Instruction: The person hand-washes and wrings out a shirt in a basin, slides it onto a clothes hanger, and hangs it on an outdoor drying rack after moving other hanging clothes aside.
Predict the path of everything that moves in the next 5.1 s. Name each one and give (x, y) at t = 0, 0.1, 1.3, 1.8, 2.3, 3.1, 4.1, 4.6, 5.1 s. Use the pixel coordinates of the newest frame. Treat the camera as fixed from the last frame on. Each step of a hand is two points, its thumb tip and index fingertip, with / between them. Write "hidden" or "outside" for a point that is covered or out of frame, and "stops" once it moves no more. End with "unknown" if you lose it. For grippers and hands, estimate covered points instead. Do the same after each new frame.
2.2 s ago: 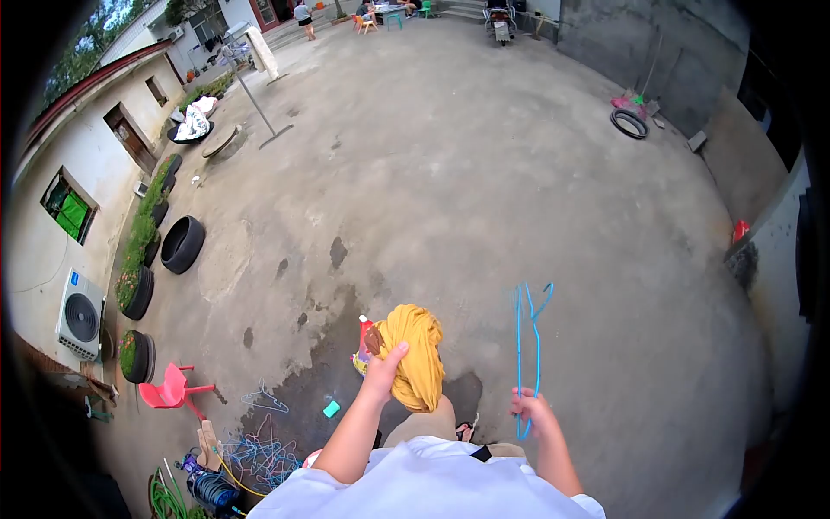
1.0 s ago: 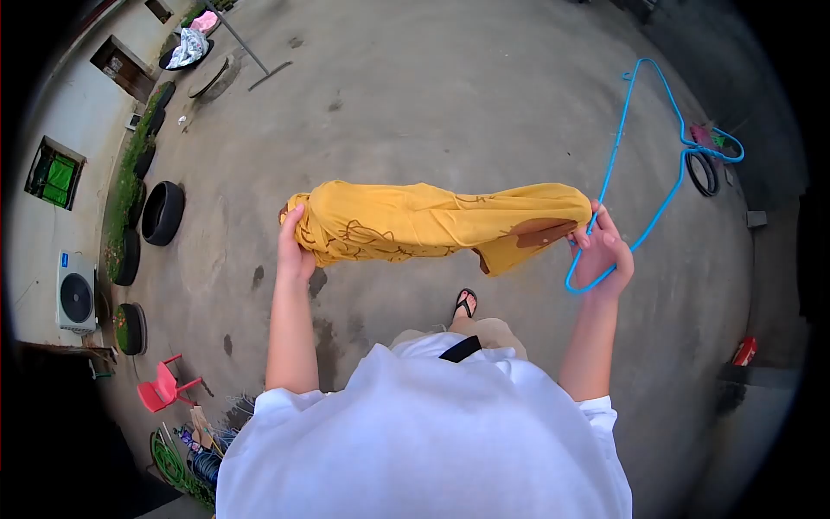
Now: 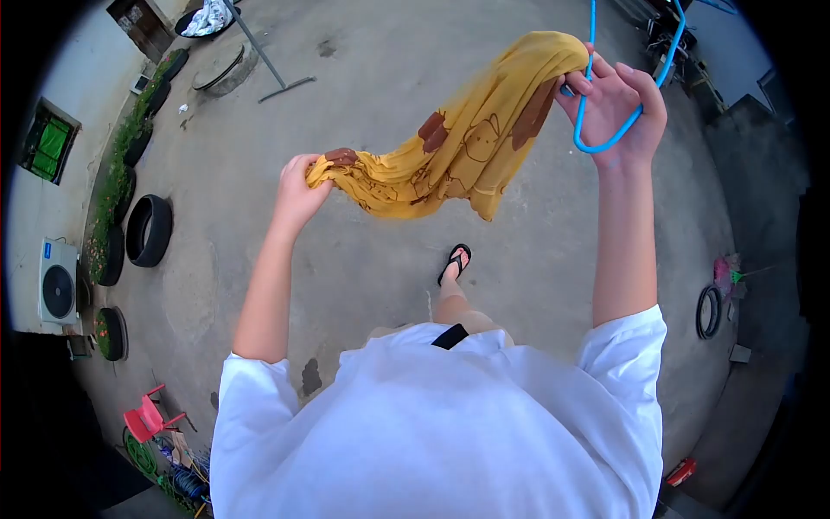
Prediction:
yellow cat-print shirt: (460, 149) (482, 59) outside outside outside outside outside outside outside
bright blue clothes hanger: (635, 52) outside outside outside outside outside outside outside outside
left hand: (328, 181)/(318, 164) (406, 126)/(393, 111) outside outside outside outside outside outside outside
right hand: (624, 74)/(583, 50) outside outside outside outside outside outside outside outside

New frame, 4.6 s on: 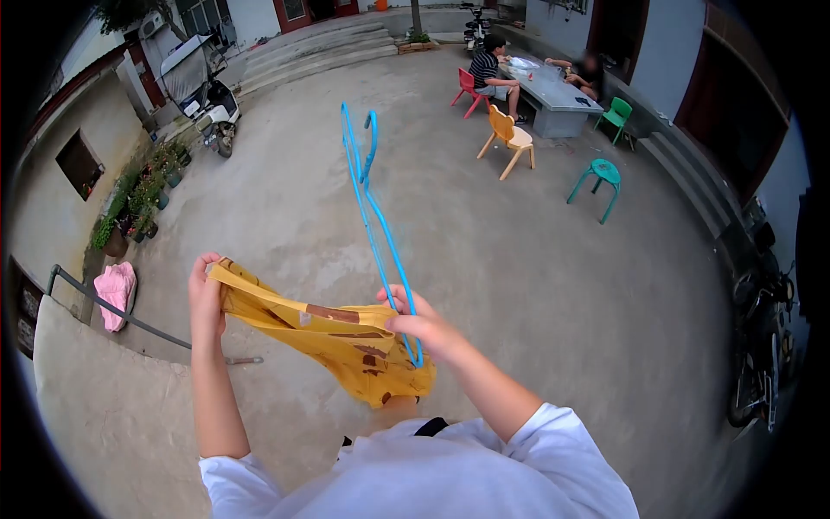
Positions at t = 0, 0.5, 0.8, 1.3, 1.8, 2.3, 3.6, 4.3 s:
yellow cat-print shirt: (337, 340) (312, 171) (330, 121) (342, 79) (342, 55) (344, 21) (301, 30) (281, 36)
bright blue clothes hanger: (376, 221) (366, 138) (373, 117) (371, 67) (359, 51) (349, 24) (303, 23) (273, 36)
left hand: (219, 264)/(220, 257) (279, 131)/(279, 122) (309, 87)/(310, 80) (321, 56)/(321, 54) (332, 42)/(335, 39) (343, 15)/(345, 13) (296, 21)/(295, 23) (269, 35)/(267, 36)
right hand: (389, 323)/(381, 298) (413, 176)/(395, 174) (425, 131)/(403, 132) (405, 65)/(391, 77) (378, 48)/(371, 60) (364, 32)/(354, 38) (306, 35)/(306, 37) (291, 31)/(292, 32)

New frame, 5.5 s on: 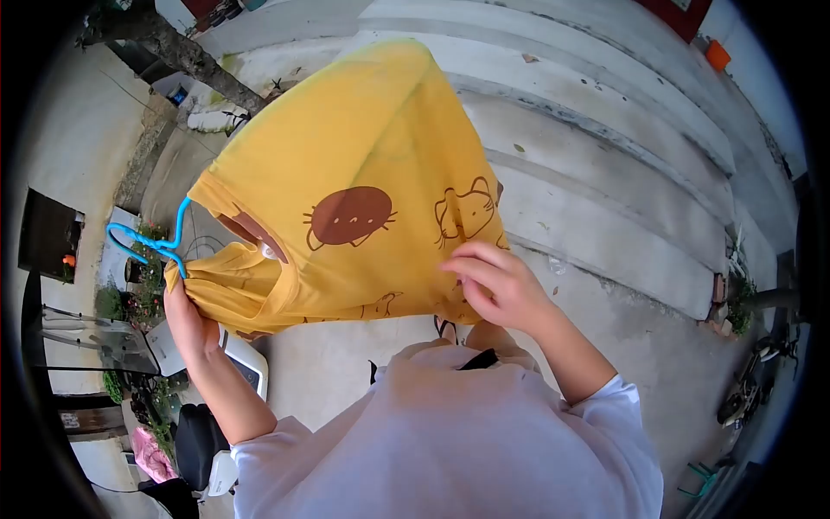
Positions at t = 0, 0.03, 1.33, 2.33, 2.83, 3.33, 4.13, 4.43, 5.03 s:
yellow cat-print shirt: (357, 201) (347, 179) outside outside outside outside outside outside outside
bright blue clothes hanger: (195, 240) (186, 218) outside outside outside hidden outside outside outside
left hand: (174, 266)/(189, 256) (167, 245)/(182, 234) outside outside outside unknown
right hand: (474, 277)/(455, 268) (492, 249)/(473, 239) outside outside outside unknown

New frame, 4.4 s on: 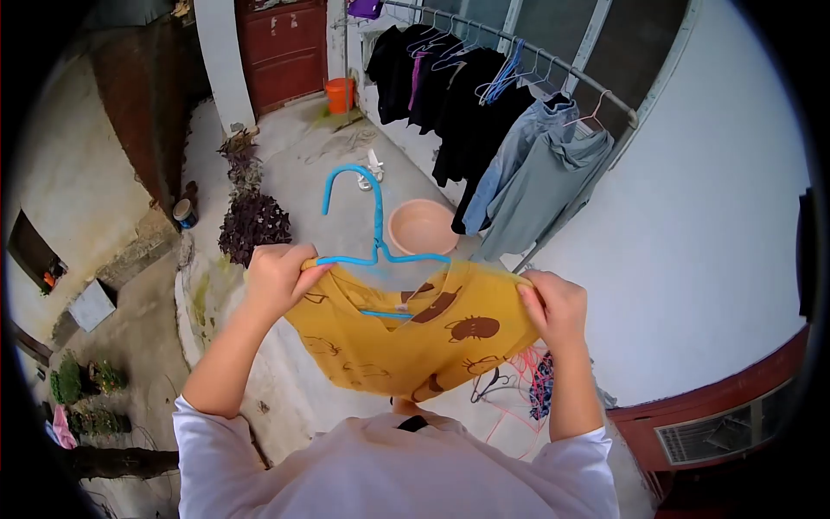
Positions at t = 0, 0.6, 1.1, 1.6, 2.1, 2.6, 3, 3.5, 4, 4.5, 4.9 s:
yellow cat-print shirt: (409, 335) (350, 178) (291, 105) (372, 111) (383, 101) (377, 111) (329, 109) hidden hidden hidden (332, 67)
bright blue clothes hanger: (381, 269) (343, 163) (340, 86) (421, 81) (413, 77) (364, 42) (300, 60) hidden hidden hidden (314, 52)
gray-green towel on a hanger: (379, 51) (379, 51) (379, 51) (379, 51) (379, 51) (379, 51) (379, 51) (379, 51) (379, 51) (380, 43) (368, 36)
left hand: (331, 271)/(308, 267) (310, 169)/(290, 170) (265, 109)/(261, 97) (308, 100)/(310, 104) (319, 88)/(319, 94) (340, 71)/(338, 77) (354, 79)/(352, 85) (348, 86)/(346, 92) (356, 51)/(354, 54) (377, 18)/(380, 20) (368, 16)/(370, 18)
right hand: (520, 287)/(527, 280) (400, 161)/(410, 154) (382, 87)/(392, 89) (424, 67)/(429, 78) (415, 62)/(421, 63) (353, 27)/(358, 32) (334, 33)/(327, 34) unknown

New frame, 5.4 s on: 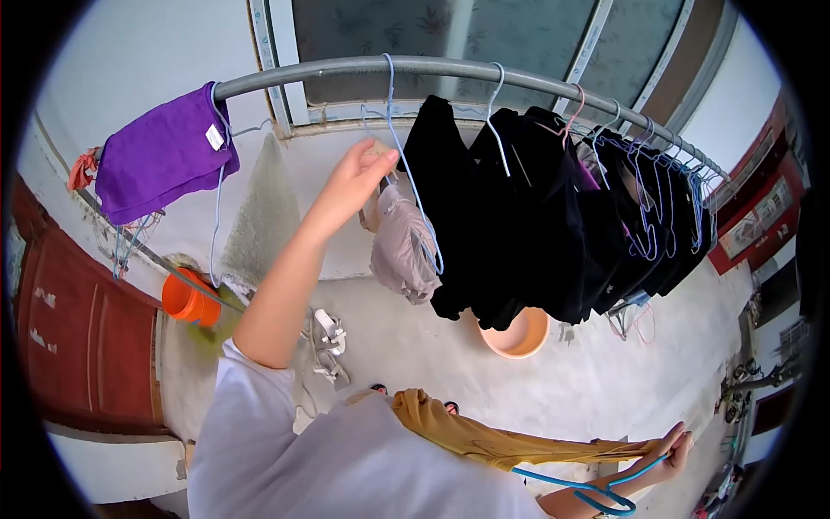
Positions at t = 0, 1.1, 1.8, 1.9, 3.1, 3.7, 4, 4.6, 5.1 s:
yellow cat-print shirt: (499, 441) (545, 426) (542, 438) (550, 437) (594, 432) (596, 401) (606, 382) (646, 370) (653, 382)
bright blue clothes hanger: (597, 484) (593, 467) (595, 469) (596, 470) (623, 456) (633, 422) (636, 408) (661, 401) (676, 394)
pink and beige bras on a hanger: (402, 234) (265, 235) (265, 235) (265, 235) (265, 235) (265, 235) hidden hidden hidden
black top on a white hanger: (456, 208) (469, 220) (379, 232) (351, 234) stops
black garment on a pale blue hanger: (590, 240) (590, 240) (590, 240) (590, 240) (596, 250) (553, 224) (512, 208) (638, 256) (638, 256)
magenta cloth on a purple hanger: (590, 179) (590, 179) (590, 179) (590, 179) (590, 179) (590, 179) (590, 179) (593, 228) (567, 252)
black and gray underwear on a pale hanger: hidden hidden hidden hidden (617, 193) (617, 193) (617, 193) (625, 214) (585, 220)
left hand: (388, 153)/(380, 147) (520, 142)/(515, 147) (432, 138)/(414, 130) (537, 174)/(509, 162) (603, 168)/(579, 154) (513, 134)/(517, 142) (477, 126)/(482, 136) (652, 185)/(632, 186) (598, 149)/(600, 163)
right hand: (684, 424)/(670, 453) (675, 416)/(663, 442) (675, 423)/(663, 448) (674, 425)/(663, 449) (683, 417)/(677, 437) (687, 386)/(685, 404) (689, 371)/(687, 389) (701, 363)/(702, 379) (711, 358)/(712, 373)

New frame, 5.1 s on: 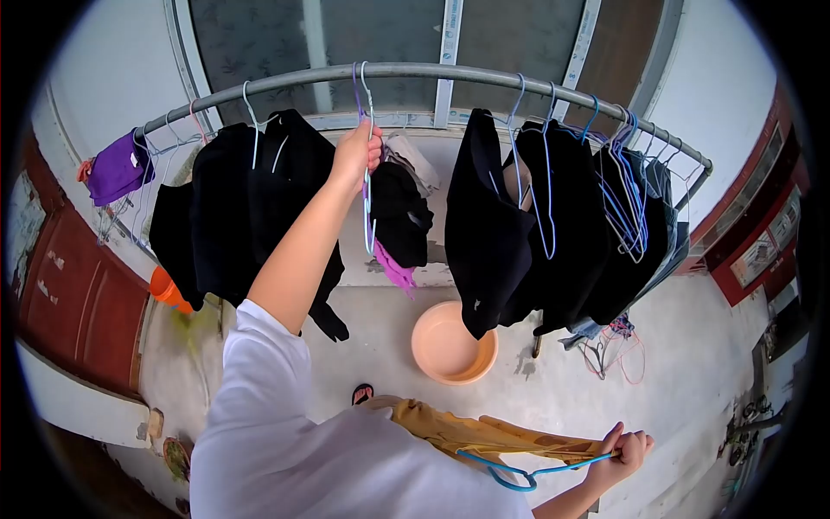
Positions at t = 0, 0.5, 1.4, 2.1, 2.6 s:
yellow cat-print shirt: (486, 439) (495, 435) (528, 464) (533, 445) (567, 455)
bright blue clothes hanger: (532, 470) (532, 467) (546, 501) (552, 478) (561, 498)
magenta cloth on a purple hanger: (386, 247) (288, 231) (300, 229) stops
black and gray underwear on a pale hanger: (399, 208) (325, 190) (346, 193) stops
navy garment on a blue hanger: (482, 227) (482, 227) (489, 244) (352, 236) (386, 213)
tan bra on a blue hanger: (519, 179) (519, 179) (499, 192) (382, 184) (415, 181)
left hand: (367, 120)/(378, 135) (329, 102)/(307, 115) (486, 120)/(494, 131) (387, 141)/(365, 138) (597, 172)/(573, 156)
right hand: (623, 426)/(617, 454) (623, 421)/(618, 447) (631, 473)/(622, 496) (634, 444)/(630, 464) (639, 471)/(631, 492)

